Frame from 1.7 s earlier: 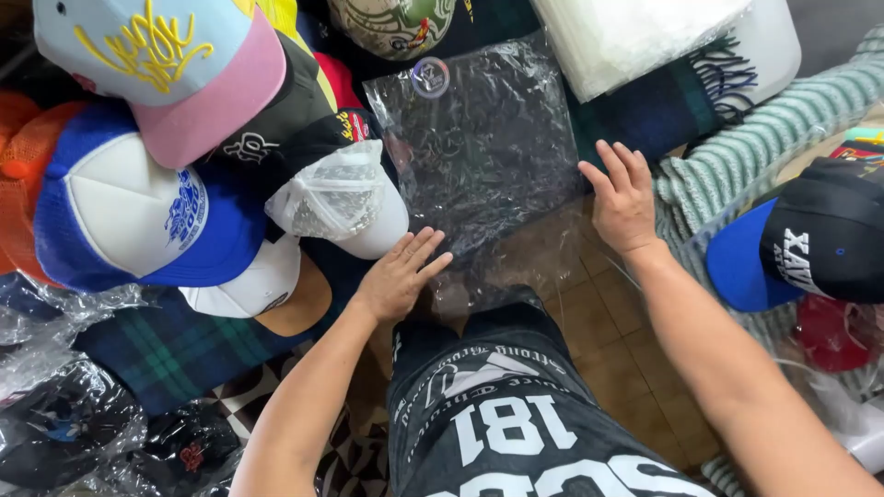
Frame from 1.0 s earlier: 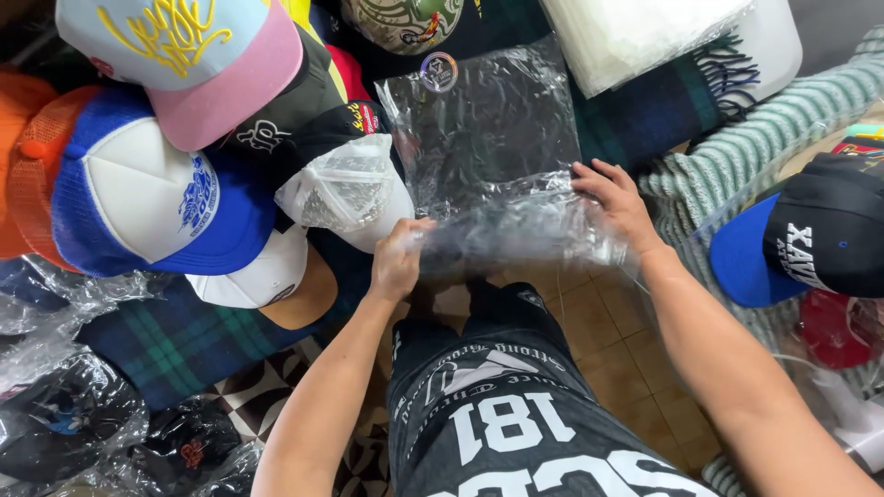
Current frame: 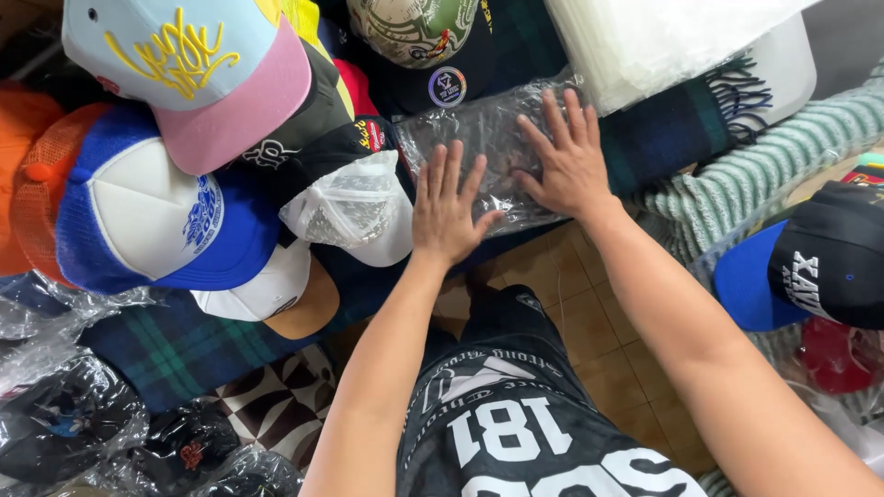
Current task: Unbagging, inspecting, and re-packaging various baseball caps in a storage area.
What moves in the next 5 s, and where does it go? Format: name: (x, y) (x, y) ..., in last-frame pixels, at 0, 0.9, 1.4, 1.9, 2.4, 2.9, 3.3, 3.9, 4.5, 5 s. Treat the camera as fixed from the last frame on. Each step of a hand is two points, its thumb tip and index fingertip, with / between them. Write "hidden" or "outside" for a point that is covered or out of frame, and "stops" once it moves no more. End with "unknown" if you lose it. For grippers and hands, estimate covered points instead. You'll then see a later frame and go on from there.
clear plastic bag: (495, 159) (502, 152) (512, 183) (463, 217) (568, 170) outside outside outside hidden hidden
left hand: (506, 213)/(480, 154) (500, 213)/(480, 148) (500, 243)/(515, 220) (391, 243)/(366, 197) (493, 225)/(482, 153) outside outside outside (335, 303)/(335, 300) (58, 456)/(18, 482)
right hand: (514, 175)/(519, 116) (548, 156)/(560, 125) (583, 204)/(582, 193) (511, 276)/(546, 232) (653, 229)/(747, 187) outside outside outside (412, 220)/(416, 222) (201, 424)/(205, 419)

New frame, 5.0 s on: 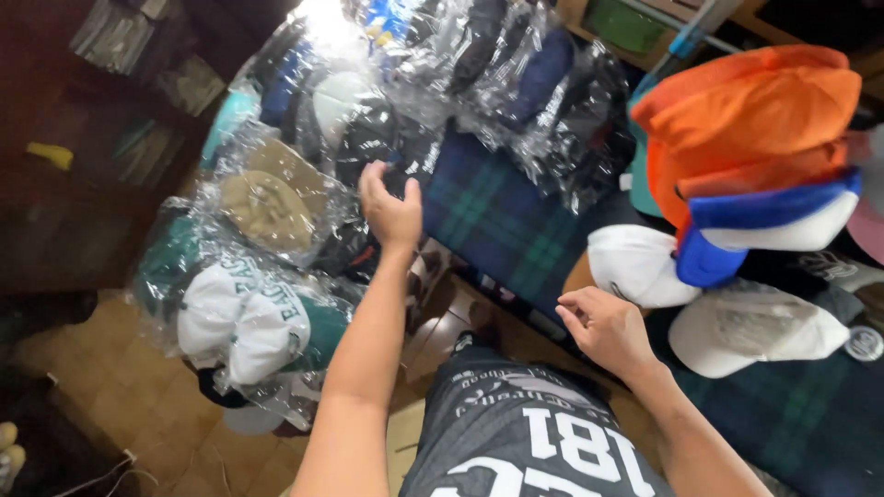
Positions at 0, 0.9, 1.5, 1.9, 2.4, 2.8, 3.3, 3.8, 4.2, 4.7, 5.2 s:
clear plastic bag: (387, 145) (454, 207) (532, 166) (656, 239) (806, 381) (861, 431) outside outside (863, 468) (880, 466) (876, 457)
black Sonic cartoon cap: (384, 145) (447, 207) (528, 199) (726, 274) (869, 445) outside outside outside outside outside outside
left hand: (409, 183)/(384, 165) (395, 171)/(400, 134) (488, 197)/(505, 173) (483, 141)/(492, 141) (741, 248)/(730, 249) (822, 305)/(770, 313) outside (841, 362)/(839, 353) (830, 320)/(814, 309) (846, 358)/(860, 378) (817, 324)/(810, 342)
right hand: (559, 306)/(561, 305) (481, 217)/(458, 210) (552, 152)/(539, 159) (863, 304)/(863, 299) outside outside outside outside outside outside outside

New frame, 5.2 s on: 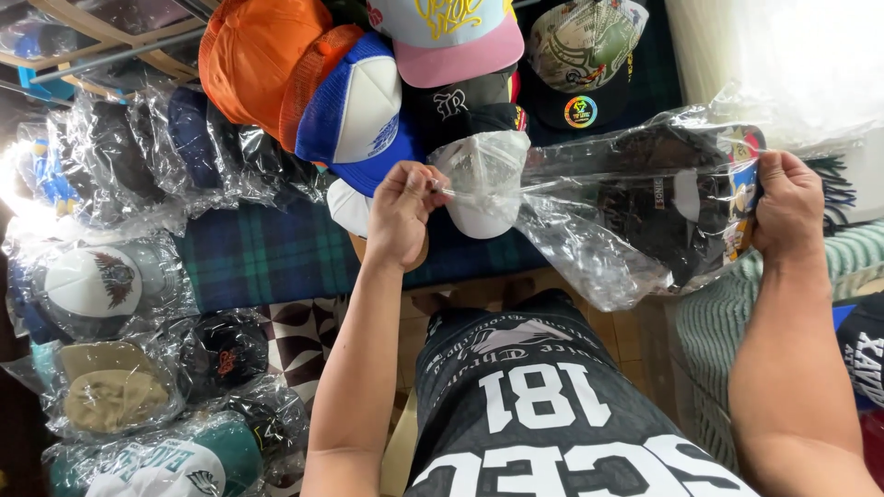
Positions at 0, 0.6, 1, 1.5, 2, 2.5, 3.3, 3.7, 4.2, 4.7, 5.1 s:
clear plastic bag: (608, 200) (592, 190) (579, 196) (580, 182) (589, 174) (586, 183) (591, 195) (589, 193) (595, 182) (581, 207) (560, 219)
black Sonic cartoon cap: (680, 204) (666, 196) (640, 195) (640, 185) (649, 172) (649, 178) (654, 178) (663, 183) (659, 178) (644, 184) (624, 200)
left hand: (418, 169)/(428, 184) (404, 175)/(409, 162) (425, 175)/(435, 189) (453, 209)/(423, 144) (465, 197)/(441, 174) (436, 203)/(477, 196) (483, 246)/(509, 232) (504, 309)/(499, 193) (491, 252)/(512, 253) (509, 334)/(543, 238) (570, 254)/(599, 230)
right hand: (767, 150)/(750, 160) (761, 145)/(744, 165) (728, 143)/(715, 159) (733, 140)/(716, 160) (743, 132)/(726, 160) (740, 146)/(721, 168) (755, 144)/(735, 166) (767, 137)/(747, 162) (766, 130)/(748, 160) (742, 127)/(722, 148) (691, 140)/(677, 151)

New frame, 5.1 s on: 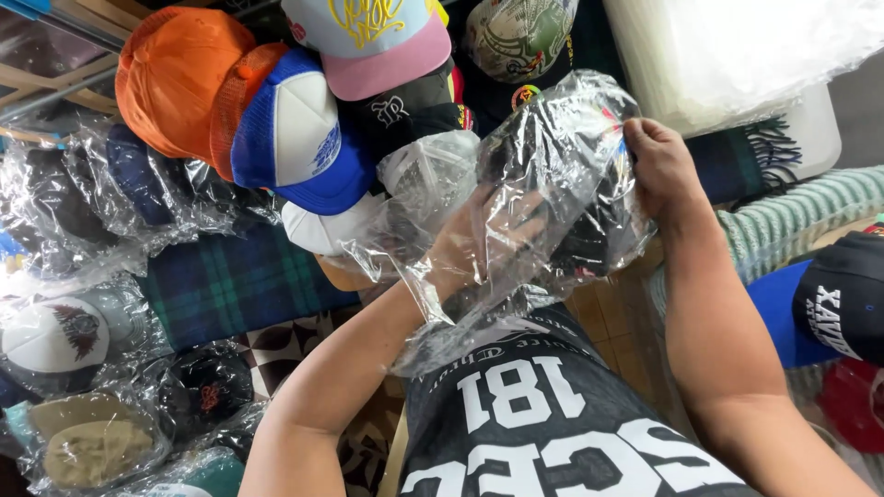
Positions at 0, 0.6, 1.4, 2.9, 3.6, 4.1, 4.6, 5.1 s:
clear plastic bag: (511, 214) (505, 178) (529, 206) (554, 222) (581, 201) (560, 191) (564, 188) (568, 179)
black Sonic cartoon cap: (573, 186) (484, 187) hidden (231, 34) stops
left hand: (520, 251)/(545, 223) (443, 250)/(450, 256) unknown
right hand: (631, 119)/(619, 132) (603, 172)/(598, 164) (638, 169)/(628, 178) (645, 202)/(679, 193) (646, 82)/(684, 44) (567, 219)/(598, 160) (573, 221)/(586, 160) (577, 212)/(579, 153)

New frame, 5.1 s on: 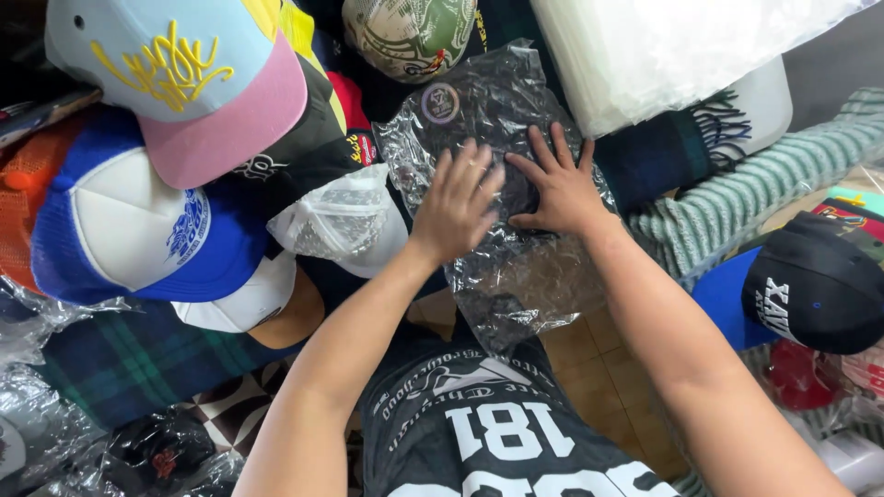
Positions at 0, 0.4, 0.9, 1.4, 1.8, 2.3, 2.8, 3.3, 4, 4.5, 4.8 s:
clear plastic bag: (497, 193) (498, 189) (507, 183) (492, 184) (487, 195) (496, 202) (500, 201) (512, 185) (532, 234) (505, 231) outside
left hand: (498, 211)/(503, 165) (450, 299)/(484, 262) (434, 239)/(444, 226) (439, 249)/(425, 235) (457, 246)/(411, 209) (460, 268)/(458, 198) (488, 284)/(477, 202) (515, 265)/(475, 201) (477, 243)/(425, 188) (433, 244)/(423, 212) (556, 257)/(554, 172)
right hand: (513, 224)/(508, 156) (587, 174)/(565, 166) (588, 220)/(582, 187) (570, 196)/(601, 165) (536, 190)/(531, 147) (503, 203)/(496, 144) (481, 226)/(489, 161) (547, 219)/(599, 204) (571, 282)/(581, 276) (582, 319)/(607, 266) outside

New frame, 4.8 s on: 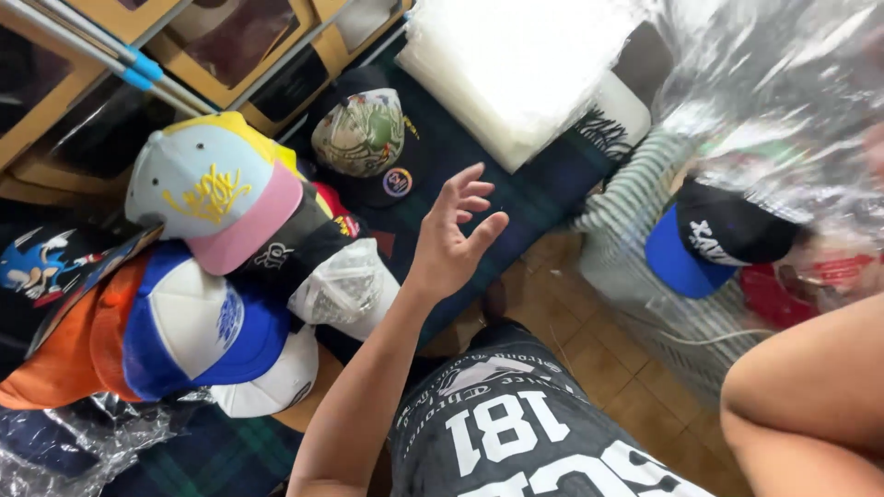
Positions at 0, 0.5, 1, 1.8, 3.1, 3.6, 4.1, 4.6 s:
clear plastic bag: (773, 124) outside outside (527, 19) (515, 29) (516, 23) (523, 22) (516, 33)
left hand: (498, 216)/(478, 171) (530, 15)/outside (530, 71)/(489, 31) (539, 104)/(494, 13) (536, 101)/(486, 25) (518, 75)/(467, 9) (530, 134)/(499, 65) (529, 129)/(488, 65)
right hand: (838, 133)/(844, 138) (545, 66)/(527, 18) (478, 11)/outside (509, 39)/outside (499, 40)/outside (525, 61)/(544, 19) (536, 83)/(559, 38) (571, 51)/(595, 28)

